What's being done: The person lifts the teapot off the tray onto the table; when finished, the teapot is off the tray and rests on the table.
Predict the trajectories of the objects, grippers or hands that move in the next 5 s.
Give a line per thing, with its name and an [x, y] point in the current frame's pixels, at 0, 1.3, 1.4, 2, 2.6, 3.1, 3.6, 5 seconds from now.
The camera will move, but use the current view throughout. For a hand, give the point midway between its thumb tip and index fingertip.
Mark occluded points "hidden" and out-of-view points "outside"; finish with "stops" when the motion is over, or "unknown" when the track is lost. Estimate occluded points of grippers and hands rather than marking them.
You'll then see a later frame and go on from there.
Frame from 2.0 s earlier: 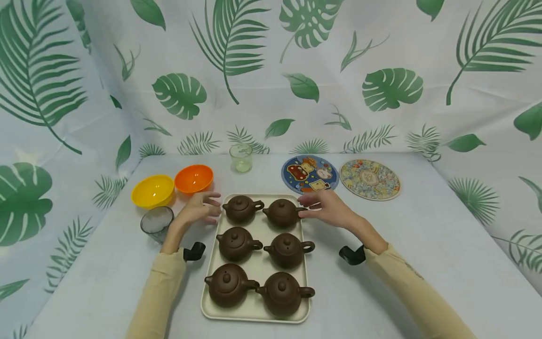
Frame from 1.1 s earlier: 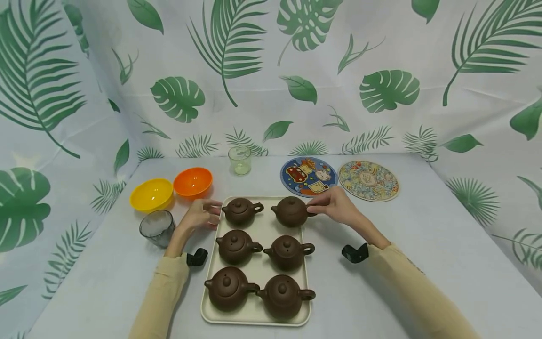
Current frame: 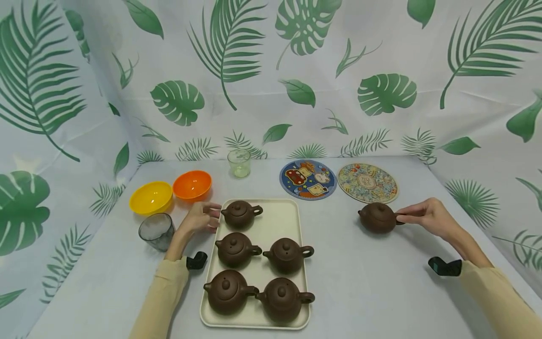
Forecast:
brown clay teapot: [239, 214] [239, 214] [239, 214] [239, 214] [240, 215] [262, 206] [313, 205] [316, 212]
right hand: [405, 216] [305, 197] [298, 198] [264, 208] [263, 211] [287, 202] [336, 202] [313, 219]

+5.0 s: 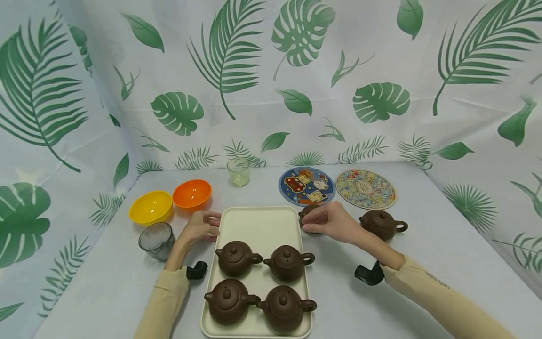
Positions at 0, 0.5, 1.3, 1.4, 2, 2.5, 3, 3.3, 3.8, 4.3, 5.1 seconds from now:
brown clay teapot: [286, 263] [286, 263] [288, 259] [292, 256] [358, 251] [391, 257] stops
right hand: [312, 224] [309, 253] [312, 255] [317, 252] [383, 248] [418, 254] [416, 255] [400, 237] [311, 234] [270, 249] [261, 257]

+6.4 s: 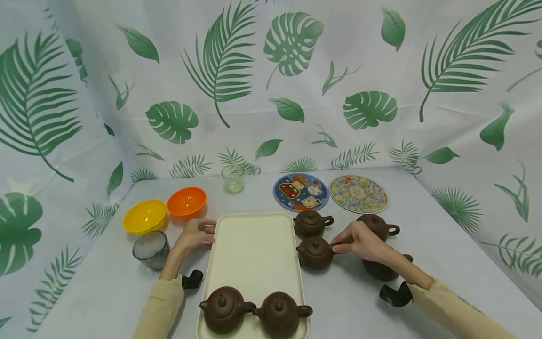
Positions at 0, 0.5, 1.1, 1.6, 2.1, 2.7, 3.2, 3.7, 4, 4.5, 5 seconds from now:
brown clay teapot: [279, 314] [279, 314] [279, 314] [279, 314] [279, 314] [281, 312] [333, 295] [387, 297] [390, 299] stops
right hand: [340, 247] [340, 248] [324, 247] [313, 280] [306, 309] [308, 306] [362, 288] [416, 292] [420, 293] [409, 277] [313, 279]

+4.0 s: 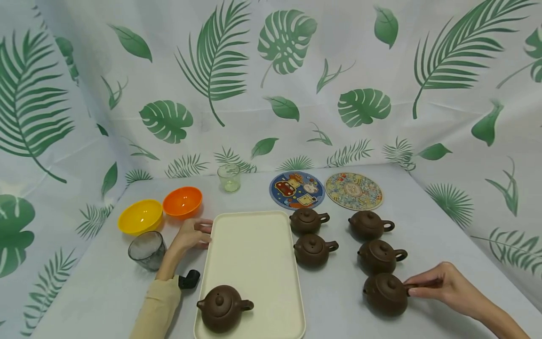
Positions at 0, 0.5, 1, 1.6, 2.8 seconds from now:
brown clay teapot: [221, 308] [221, 308] [221, 308] [221, 308] [260, 293]
right hand: [414, 287] [404, 272] [309, 276] [258, 296] [287, 283]

